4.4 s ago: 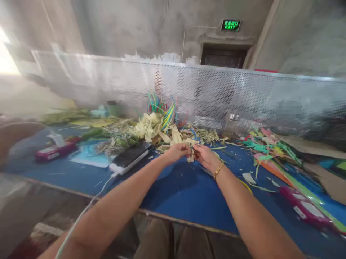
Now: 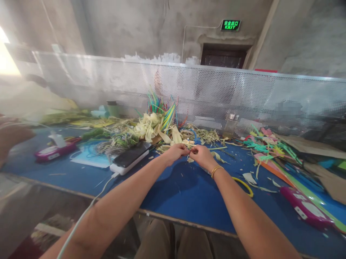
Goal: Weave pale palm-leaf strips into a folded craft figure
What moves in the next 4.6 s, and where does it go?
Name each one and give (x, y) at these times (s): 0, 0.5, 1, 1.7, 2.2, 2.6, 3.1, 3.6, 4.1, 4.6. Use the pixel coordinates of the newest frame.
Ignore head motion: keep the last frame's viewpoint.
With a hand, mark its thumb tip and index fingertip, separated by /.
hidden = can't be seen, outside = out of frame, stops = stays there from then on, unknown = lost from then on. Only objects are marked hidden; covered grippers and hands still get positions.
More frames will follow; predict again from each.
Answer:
small woven palm-leaf figure: (190, 149) (188, 147) (189, 145) (191, 146) (197, 147) (195, 148) (192, 147) stops
left hand: (192, 152)/(186, 153) (189, 146)/(185, 150) (190, 149)/(187, 152) (190, 150)/(189, 151) (191, 146)/(189, 149) (195, 150)/(192, 152) stops
right hand: (190, 154)/(193, 156) (192, 155)/(189, 149) (192, 144)/(189, 149) (191, 147)/(193, 150) (200, 141)/(198, 144) (196, 145)/(194, 148) (194, 146)/(193, 148) (191, 150)/(193, 151) stops

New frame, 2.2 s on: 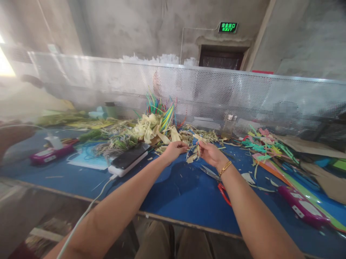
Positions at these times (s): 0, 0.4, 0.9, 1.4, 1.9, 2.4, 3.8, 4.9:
small woven palm-leaf figure: (196, 147) (194, 149) (191, 147) (189, 148) stops
right hand: (199, 142)/(197, 145) (195, 145)/(193, 148) (193, 147)/(192, 149) (190, 150)/(191, 151) (190, 151)/(191, 152) stops

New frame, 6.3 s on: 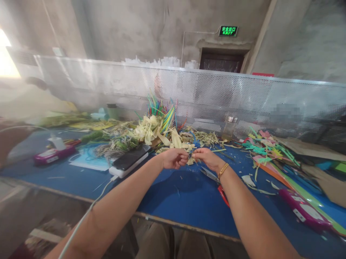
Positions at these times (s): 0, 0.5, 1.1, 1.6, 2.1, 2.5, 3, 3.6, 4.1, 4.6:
small woven palm-leaf figure: (190, 155) (190, 150) (188, 148) (189, 148) (190, 148) (188, 152) (186, 151) (189, 147) (190, 150) (188, 150)
left hand: (190, 156)/(182, 157) (191, 149)/(189, 151) (187, 145)/(183, 146) (189, 147)/(186, 149) (192, 151)/(190, 152) (188, 145)/(187, 148) (188, 144)/(186, 147) (188, 144)/(188, 147) (194, 151)/(190, 154) (192, 150)/(189, 152)
right hand: (192, 157)/(194, 158) (190, 154)/(192, 156) (192, 147)/(190, 152) (191, 147)/(190, 149) (190, 148)/(190, 147) (187, 153)/(188, 152) (186, 154)/(187, 154) (192, 146)/(191, 147) (189, 148)/(189, 149) (188, 149)/(189, 148)

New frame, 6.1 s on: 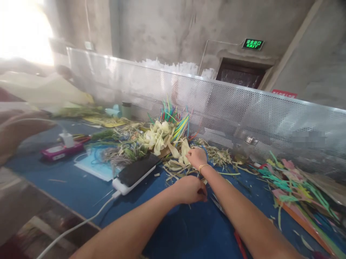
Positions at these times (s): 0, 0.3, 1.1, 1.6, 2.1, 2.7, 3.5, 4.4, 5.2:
broad pale leaf: (185, 150) (187, 150) (192, 163) (193, 181) (184, 221) (174, 231) (192, 201) (201, 168) (206, 172)
left hand: (206, 202)/(207, 199) (206, 205)/(207, 201) (200, 163)/(195, 162) (185, 148)/(184, 150) (214, 181)/(209, 185) (219, 187)/(210, 196) (181, 145)/(185, 150) (200, 166)/(197, 168) (210, 175)/(207, 179)
right hand: (186, 156)/(188, 157) (191, 151)/(190, 152) (197, 170)/(195, 172) (195, 190)/(197, 194) (215, 166)/(211, 164) (216, 164)/(213, 173) (188, 189)/(185, 185) (206, 168)/(201, 165) (219, 168)/(216, 164)

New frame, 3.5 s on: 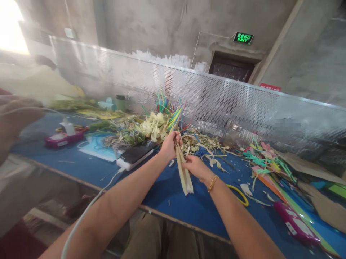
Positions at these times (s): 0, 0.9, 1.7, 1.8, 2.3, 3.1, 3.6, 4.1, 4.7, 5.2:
broad pale leaf: (183, 169) (190, 145) (194, 147) (184, 140) (179, 138) (174, 138) (173, 137) (175, 139) (179, 141) (180, 142)
scissors with red and yellow handles: (234, 192) (234, 192) (234, 192) (234, 192) (220, 190) (214, 177) (194, 169) (192, 168) (196, 169) hidden
left hand: (174, 130)/(177, 133) (191, 148)/(188, 148) (199, 152)/(197, 156) (194, 146)/(193, 149) (189, 141)/(186, 143) (189, 139)/(184, 140) (189, 139)/(185, 140) (190, 141)/(188, 141) (195, 145)/(192, 142) (196, 146)/(194, 145)
right hand: (181, 164)/(179, 162) (195, 147)/(192, 147) (206, 146)/(204, 145) (210, 156)/(210, 155) (230, 198)/(223, 186) (215, 180)/(215, 171) (188, 168)/(195, 163) (190, 163)/(192, 161) (194, 164)/(196, 164) unknown

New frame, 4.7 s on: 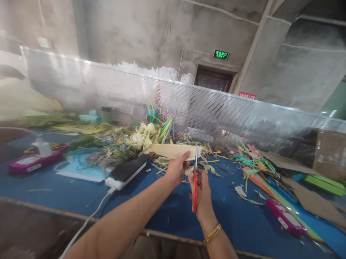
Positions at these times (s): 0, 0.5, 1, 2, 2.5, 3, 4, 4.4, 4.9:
broad pale leaf: (174, 152) (175, 152) (177, 154) (196, 174) (200, 169) (193, 156) (198, 155) stops
scissors with red and yellow handles: (195, 179) hidden hidden (252, 196) stops
left hand: (190, 153)/(186, 151) (191, 155)/(188, 153) (193, 157)/(191, 156) (200, 188)/(200, 182) (196, 183)/(195, 179) (188, 160)/(185, 161) (194, 162)/(188, 164) stops

